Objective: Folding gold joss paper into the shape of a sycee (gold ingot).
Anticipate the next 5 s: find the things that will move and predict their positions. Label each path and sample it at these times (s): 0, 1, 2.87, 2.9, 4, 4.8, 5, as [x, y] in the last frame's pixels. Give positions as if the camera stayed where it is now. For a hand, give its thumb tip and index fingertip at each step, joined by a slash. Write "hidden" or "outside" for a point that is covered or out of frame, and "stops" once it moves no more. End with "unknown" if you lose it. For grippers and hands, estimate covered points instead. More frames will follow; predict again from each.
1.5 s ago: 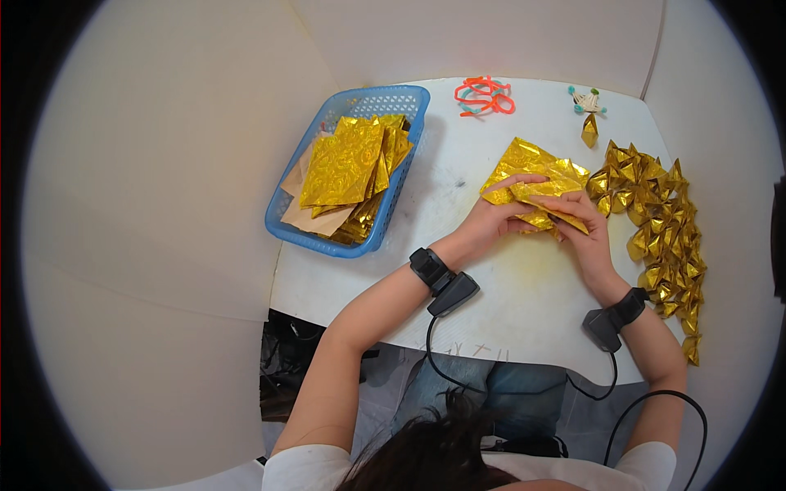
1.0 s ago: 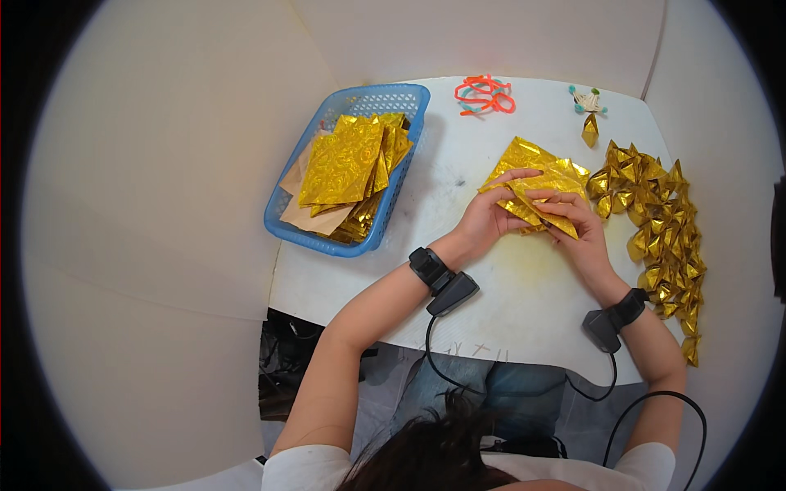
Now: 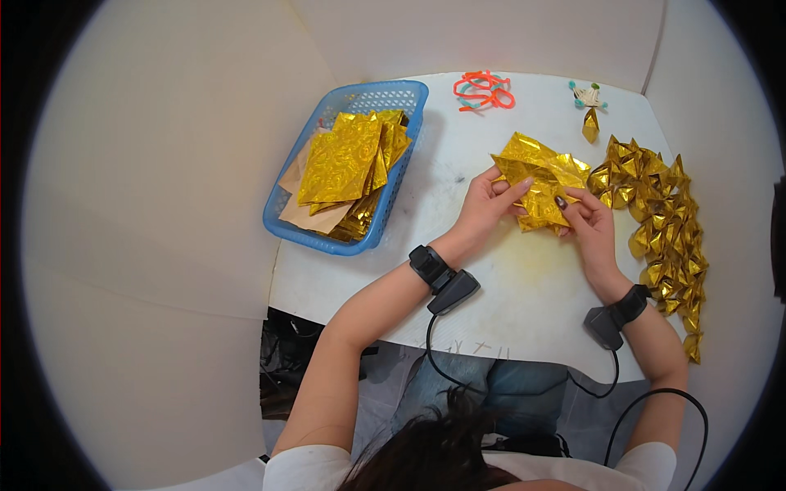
folded gold paper ingot: [534, 184] [538, 203] [544, 196] [544, 198] [537, 200] [535, 196] [535, 194]
left hand: [528, 184]/[530, 170] [539, 207]/[544, 199] [523, 193]/[530, 164] [522, 193]/[530, 168] [527, 188]/[527, 162] [527, 188]/[527, 162] [532, 200]/[530, 166]
right hand: [564, 206]/[559, 192] [540, 233]/[546, 208] [563, 216]/[553, 198] [563, 216]/[552, 198] [548, 228]/[543, 205] [558, 215]/[546, 193] [558, 213]/[554, 179]

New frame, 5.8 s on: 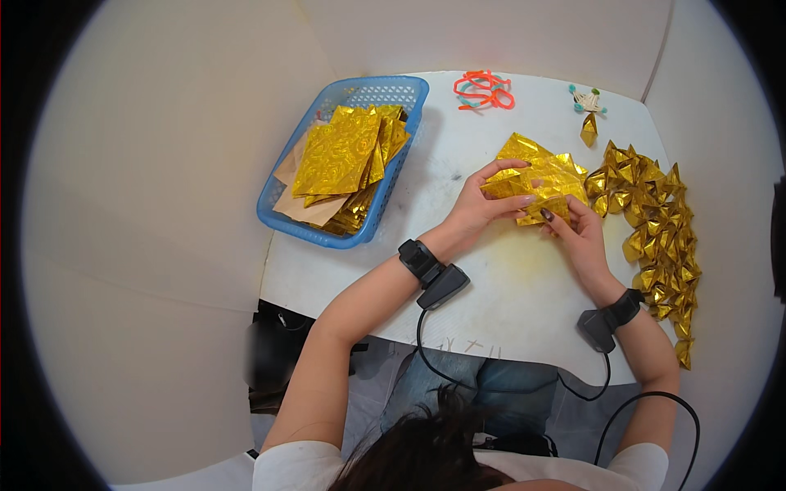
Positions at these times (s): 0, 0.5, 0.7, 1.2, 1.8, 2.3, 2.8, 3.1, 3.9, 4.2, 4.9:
left hand: [528, 202]/[526, 165] [531, 215]/[534, 192] [530, 217]/[533, 201] [531, 218]/[537, 200] [525, 191]/[539, 188] [510, 173]/[527, 175] [513, 174]/[528, 167] [520, 177]/[532, 169] [534, 215]/[538, 170] [534, 216]/[538, 169] [518, 195]/[537, 182]
right hand: [549, 217]/[544, 203] [551, 224]/[550, 213] [551, 224]/[551, 210] [548, 218]/[548, 206] [549, 218]/[550, 206] [549, 222]/[547, 209] [552, 216]/[552, 195] [556, 211]/[549, 195] [554, 211]/[559, 202] [550, 210]/[542, 212] [564, 202]/[545, 198]

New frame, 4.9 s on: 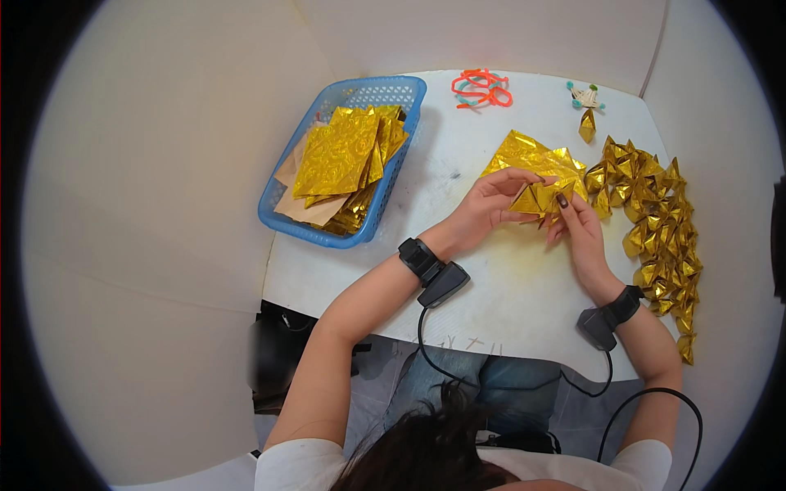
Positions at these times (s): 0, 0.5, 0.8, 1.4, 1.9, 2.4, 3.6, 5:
left hand: [517, 192]/[536, 180] [532, 214]/[527, 202] [534, 208]/[528, 203] [534, 209]/[531, 203] [537, 217]/[538, 208] [538, 221]/[539, 208] [535, 211]/[532, 205] [535, 209]/[537, 193]
right hand: [564, 200]/[544, 195] [561, 202]/[546, 206] [561, 203]/[547, 206] [558, 204]/[547, 211] [555, 205]/[546, 219] [559, 203]/[550, 214] [558, 204]/[549, 214] [562, 202]/[556, 206]

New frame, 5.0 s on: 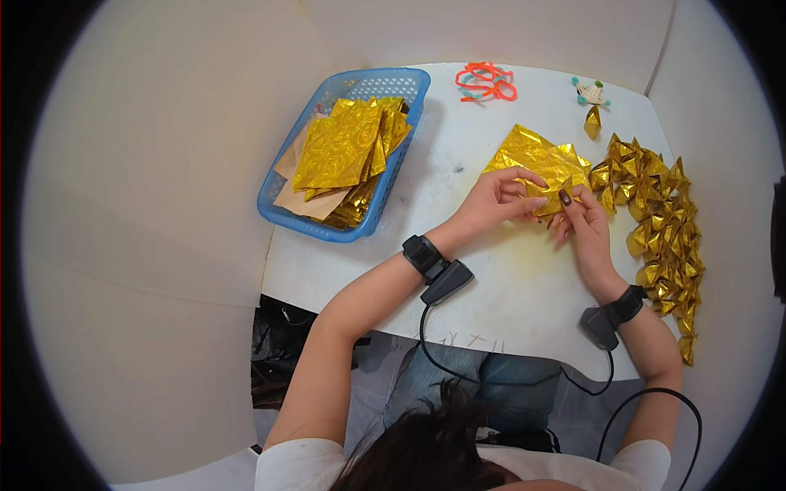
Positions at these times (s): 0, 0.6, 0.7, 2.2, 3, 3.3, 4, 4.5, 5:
folded gold paper ingot: [553, 199] [552, 197] [551, 196] [541, 207] [536, 222] [536, 224] [544, 210] stops
left hand: [539, 205]/[541, 188] [541, 215]/[542, 187] [541, 214]/[542, 186] [546, 234]/[557, 201] [539, 222]/[545, 212] [539, 229]/[545, 215] [544, 215]/[551, 197] [538, 209]/[551, 193] [540, 208]/[555, 191]
right hand: [566, 198]/[560, 203] [562, 201]/[573, 190] [562, 202]/[573, 191] [551, 217]/[558, 202] [551, 224]/[552, 209] [553, 221]/[549, 209] [560, 210]/[560, 203] [558, 211]/[556, 204] [563, 207]/[561, 200]

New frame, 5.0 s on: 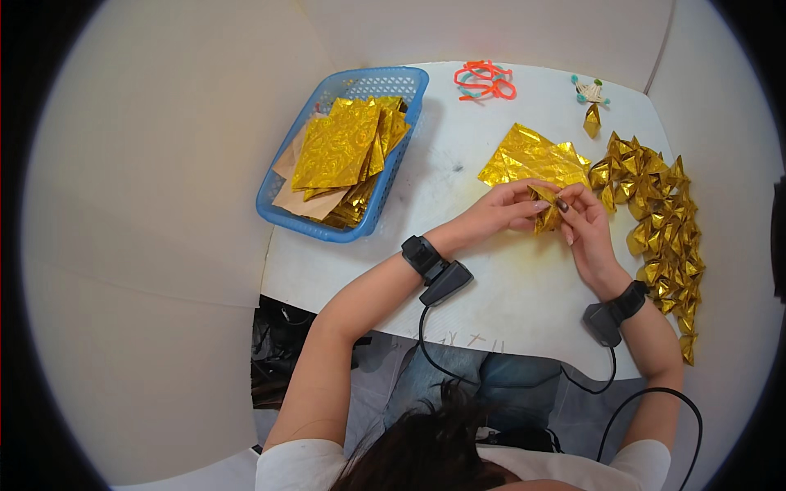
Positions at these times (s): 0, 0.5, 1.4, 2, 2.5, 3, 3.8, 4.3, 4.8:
folded gold paper ingot: [547, 209] [544, 209] [543, 213] [548, 213] [539, 188] [531, 185] [540, 195] [538, 198] [526, 226]
left hand: [540, 206]/[555, 189] [540, 204]/[554, 190] [541, 230]/[559, 190] [544, 225]/[556, 191] [537, 192]/[547, 176] [532, 181]/[544, 186] [536, 191]/[545, 177] [528, 194]/[541, 179] [486, 155]/[507, 155]
right hand: [563, 205]/[561, 198] [560, 206]/[558, 201] [559, 208]/[558, 199] [563, 204]/[557, 186] [566, 199]/[556, 181] [547, 224]/[546, 191] [544, 224]/[546, 197] [543, 225]/[548, 206] [538, 234]/[544, 221]

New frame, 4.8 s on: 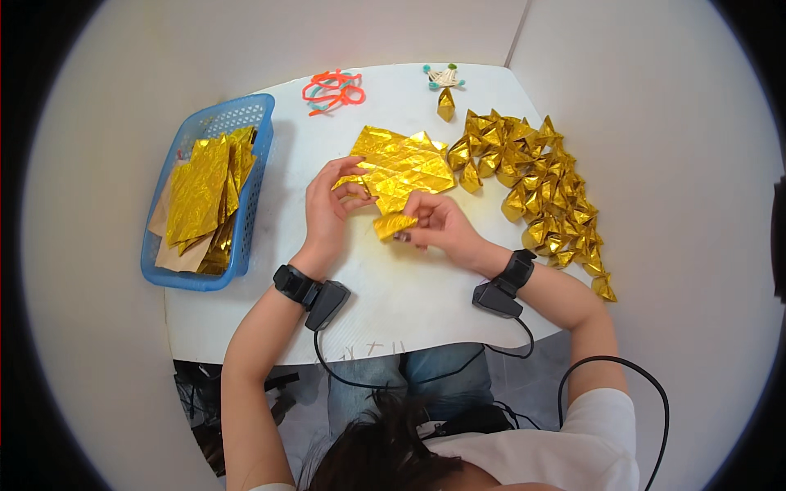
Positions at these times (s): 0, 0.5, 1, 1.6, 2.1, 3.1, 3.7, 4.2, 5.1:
folded gold paper ingot: [394, 225] [441, 92] [434, 79] stops
creased gold joss paper sheet: [400, 164] [400, 164] [400, 164] [400, 164] [401, 170] [378, 158] [380, 163] [389, 168] [398, 164]
left hand: [338, 166]/[361, 160] [337, 165]/[358, 162] [341, 165]/[362, 161] [354, 173]/[354, 158] [395, 209]/[368, 153] [375, 182]/[356, 152] [377, 177]/[353, 143] [392, 187]/[365, 137] [371, 169]/[364, 151]
right hand: [405, 229]/[408, 216] [423, 210]/[423, 154] [407, 232]/[401, 233] [397, 250]/[420, 262] [399, 253]/[419, 264] [399, 255]/[418, 265] [430, 184]/[438, 164] [444, 172]/[437, 168] [429, 183]/[438, 178]

